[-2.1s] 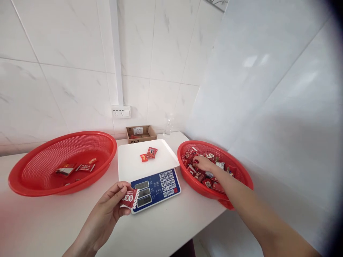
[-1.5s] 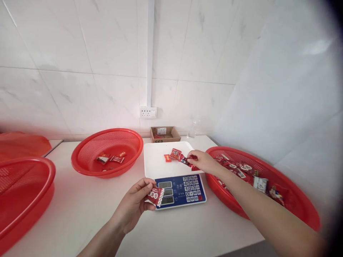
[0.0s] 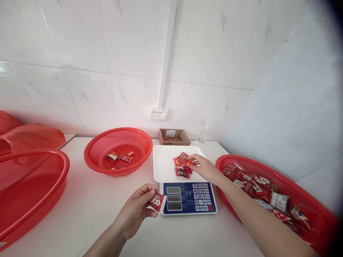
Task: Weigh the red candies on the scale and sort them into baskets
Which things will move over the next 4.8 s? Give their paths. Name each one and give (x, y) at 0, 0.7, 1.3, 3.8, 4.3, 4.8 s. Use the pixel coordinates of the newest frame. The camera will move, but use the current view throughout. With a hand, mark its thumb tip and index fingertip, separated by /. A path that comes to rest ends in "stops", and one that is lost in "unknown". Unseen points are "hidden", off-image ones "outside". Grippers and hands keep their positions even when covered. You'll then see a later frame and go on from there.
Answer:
red candy packet with white patterned edge: (157, 203) (160, 205) (189, 249) hidden hidden (238, 199)
small red plastic basket: (118, 151) (118, 151) (118, 151) (115, 147) (124, 151) (126, 148)
small red and yellow candy: (187, 167) (179, 168) stops
left hand: (156, 189)/(158, 193) (161, 202)/(163, 193) outside/(201, 225) (77, 167)/(95, 158) (123, 173)/(123, 171) (180, 177)/(179, 166)
right hand: (191, 165)/(186, 160) (186, 183)/(180, 175) (183, 255)/(170, 230) unknown

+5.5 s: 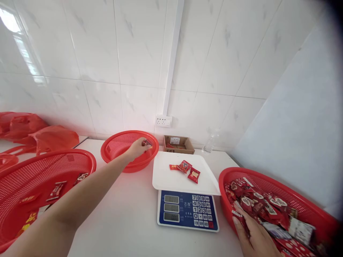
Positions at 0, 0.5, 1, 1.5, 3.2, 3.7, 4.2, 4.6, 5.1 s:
red candy packet with white patterned edge: (240, 218) (206, 183) (186, 171) (185, 169) (189, 171) stops
red candy packet with dark logo: (184, 166) (184, 167) (180, 166) (180, 169) (116, 156) stops
dark red and black candy: (146, 143) (125, 149) stops
small red and yellow candy: (152, 164) (129, 154) stops
red candy packet with white lettering: hidden hidden hidden hidden hidden hidden hidden (247, 177) (186, 162)
left hand: (150, 146)/(150, 146) (180, 173)/(181, 164) (183, 168)/(182, 165) (184, 163)/(185, 165) (142, 172)/(142, 163) (147, 187)/(149, 177) (148, 192)/(151, 181) (152, 194)/(155, 184) (145, 198)/(150, 187)
right hand: (236, 219)/(235, 207) (200, 183)/(200, 178) (184, 178)/(182, 167) (178, 170)/(180, 164) (252, 223)/(248, 205) unknown

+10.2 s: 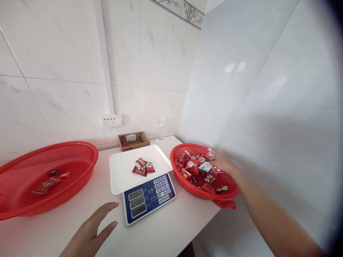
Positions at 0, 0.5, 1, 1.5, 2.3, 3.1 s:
white packet with green edge: (205, 167) (198, 158) (152, 197) (152, 195) (124, 165) (126, 167)
yellow and white candy packet: (211, 156) (209, 150) (156, 170) (160, 175) (172, 174) (154, 202)
red packet with white heart label: hidden hidden (161, 200) (158, 203) (166, 197) (139, 238)
red polka-dot candy packet: (217, 170) (211, 164) (169, 197) (166, 200) (176, 201) (161, 238)
left hand: (113, 219)/(117, 204) (120, 214)/(125, 200) (155, 206)/(160, 189) (147, 200)/(154, 189) (124, 165)/(123, 159) (148, 237)/(151, 232)
right hand: (210, 162)/(207, 156) (204, 154)/(204, 146) (157, 185)/(161, 176) (160, 183)/(165, 177) (172, 183)/(178, 178) (154, 226)/(157, 221)

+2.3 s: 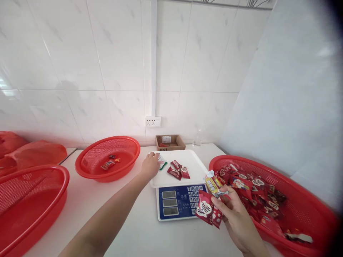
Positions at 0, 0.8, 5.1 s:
yellow and white candy packet: (213, 185) (188, 207) hidden
red packet with white heart label: (204, 208) (172, 234) hidden
red polka-dot candy packet: (216, 216) (195, 247) hidden
left hand: (161, 162)/(160, 156) (182, 238)/(184, 235) unknown
right hand: (213, 195)/(220, 191) (188, 231)/(190, 228) (280, 235)/(258, 214)

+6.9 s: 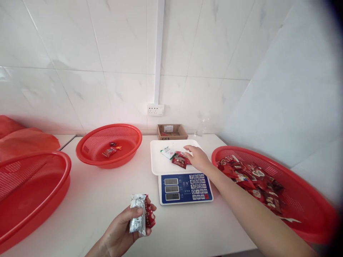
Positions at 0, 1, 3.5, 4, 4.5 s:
small red plastic basket: (109, 145) (109, 145) (99, 147) (114, 147) (116, 152)
left hand: (144, 209)/(148, 200) (147, 212)/(151, 204) (68, 170)/(85, 161) (131, 163)/(133, 157) (184, 168)/(182, 154)
right hand: (186, 153)/(182, 150) (179, 177)/(175, 168) unknown

